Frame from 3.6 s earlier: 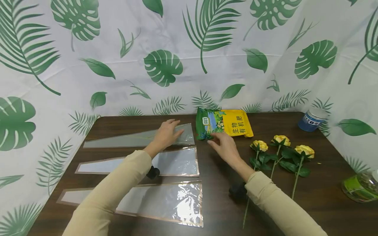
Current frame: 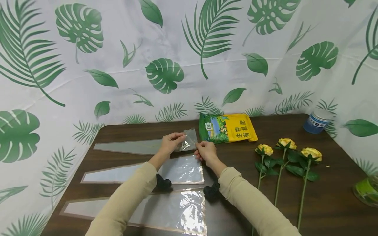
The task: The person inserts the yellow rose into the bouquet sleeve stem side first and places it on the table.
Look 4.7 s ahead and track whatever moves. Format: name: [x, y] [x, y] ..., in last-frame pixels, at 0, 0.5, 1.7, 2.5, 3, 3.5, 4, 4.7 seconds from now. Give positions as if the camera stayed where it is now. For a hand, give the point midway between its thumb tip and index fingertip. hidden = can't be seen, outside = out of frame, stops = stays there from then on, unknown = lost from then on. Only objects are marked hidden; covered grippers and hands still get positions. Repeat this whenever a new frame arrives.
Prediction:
grey translucent bouquet sleeve: [150, 146] [151, 144] [153, 144] [155, 145] [158, 145] [159, 145] [162, 145] [163, 147]
yellow rose with small bloom: [260, 172] [260, 172] [258, 175] [252, 145] [249, 117] [241, 119] [226, 130] [222, 134]
left hand: [187, 135] [188, 135] [191, 138] [192, 139] [194, 138] [197, 138] [199, 136] [200, 138]
right hand: [197, 146] [211, 149] [260, 182] [253, 146] [245, 117] [240, 117] [220, 129] [223, 127]

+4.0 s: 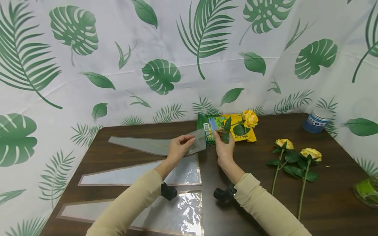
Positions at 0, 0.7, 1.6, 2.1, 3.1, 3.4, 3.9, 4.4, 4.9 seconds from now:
yellow rose with small bloom: [224, 131] [220, 135] [214, 135] [205, 140] [205, 140] [202, 141] [203, 141] [199, 141] [195, 141]
left hand: [196, 138] [198, 139] [199, 139] [202, 137] [202, 137] [202, 137] stops
right hand: [218, 130] [220, 128] [220, 131] [213, 136] [227, 131] [222, 132] [224, 133] [219, 136] [218, 138]

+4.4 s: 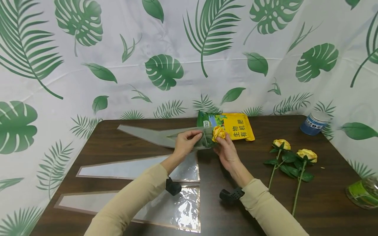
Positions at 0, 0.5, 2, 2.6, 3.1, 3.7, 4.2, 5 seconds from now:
grey translucent bouquet sleeve: [164, 138] [163, 139] [156, 141] [157, 138] [155, 139] [143, 147] [141, 145] [144, 139]
yellow rose with small bloom: [200, 138] [195, 137] [177, 138] [170, 136] [168, 138] [163, 140] [160, 140] [159, 135]
left hand: [204, 133] [205, 133] [200, 130] [201, 132] [192, 130] [175, 140] [173, 141] [178, 146]
right hand: [220, 134] [218, 136] [201, 139] [199, 141] [196, 139] [191, 138] [195, 143] [202, 155]

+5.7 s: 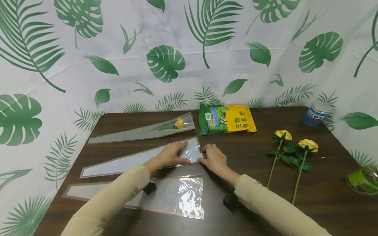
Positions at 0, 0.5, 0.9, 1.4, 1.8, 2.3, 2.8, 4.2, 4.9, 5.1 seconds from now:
white bouquet sleeve with copper border: [144, 159] [141, 160] [142, 160] [143, 159] [145, 157] [148, 157] [155, 154] [156, 154] [160, 152] [161, 151]
yellow rose with leafy stem: [276, 158] [276, 158] [276, 158] [276, 158] [276, 158] [276, 158] [276, 158] [272, 158] [259, 133] [256, 127]
left hand: [191, 151] [191, 151] [191, 151] [190, 147] [191, 148] [191, 144] [191, 142] [196, 146] stops
right hand: [202, 156] [201, 151] [199, 152] [196, 150] [197, 149] [202, 148] [210, 144] [272, 162] [261, 132] [258, 128]

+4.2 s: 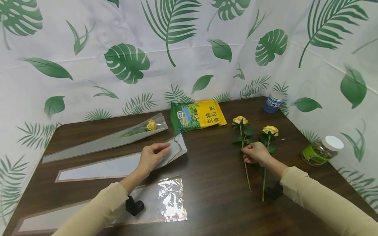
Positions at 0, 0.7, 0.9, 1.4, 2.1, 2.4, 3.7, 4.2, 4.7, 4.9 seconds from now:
white bouquet sleeve with copper border: [126, 165] [128, 164] [129, 164] [129, 163] [132, 162] [134, 161] [136, 165] stops
yellow rose with leafy stem: [243, 147] [230, 126] [227, 121] [226, 112] [209, 124] [204, 128] [192, 137] [188, 140] stops
left hand: [172, 147] [174, 146] [173, 146] [174, 145] [176, 144] [176, 142] [180, 141] stops
right hand: [243, 151] [231, 125] [228, 122] [226, 112] [208, 124] [199, 130] [198, 131] [198, 130] [209, 125] [211, 125]

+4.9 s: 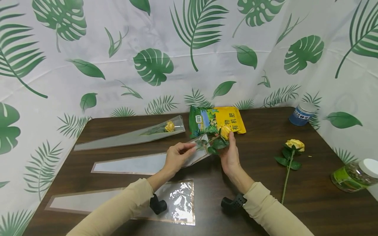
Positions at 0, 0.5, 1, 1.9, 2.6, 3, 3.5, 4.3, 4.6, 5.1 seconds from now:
white bouquet sleeve with copper border: [153, 162] [153, 162] [153, 161] [153, 160] [149, 160] [143, 160] [142, 160] [144, 157] stops
clear bouquet sleeve with pink border: [141, 210] [141, 210] [141, 210] [141, 210] [141, 210] [141, 210] [141, 210] [141, 210] [129, 192] [128, 191]
yellow rose with leafy stem: [203, 145] [197, 148] [190, 151] [181, 154] [169, 157] [164, 157] [163, 158] [158, 155] stops
left hand: [197, 147] [196, 146] [196, 144] [196, 143] [194, 143] [184, 146] [175, 157] [181, 192] [189, 185] [191, 182]
right hand: [229, 131] [222, 140] [217, 143] [211, 145] [197, 152] [195, 152] [203, 162] [208, 180] [205, 185] [202, 187]

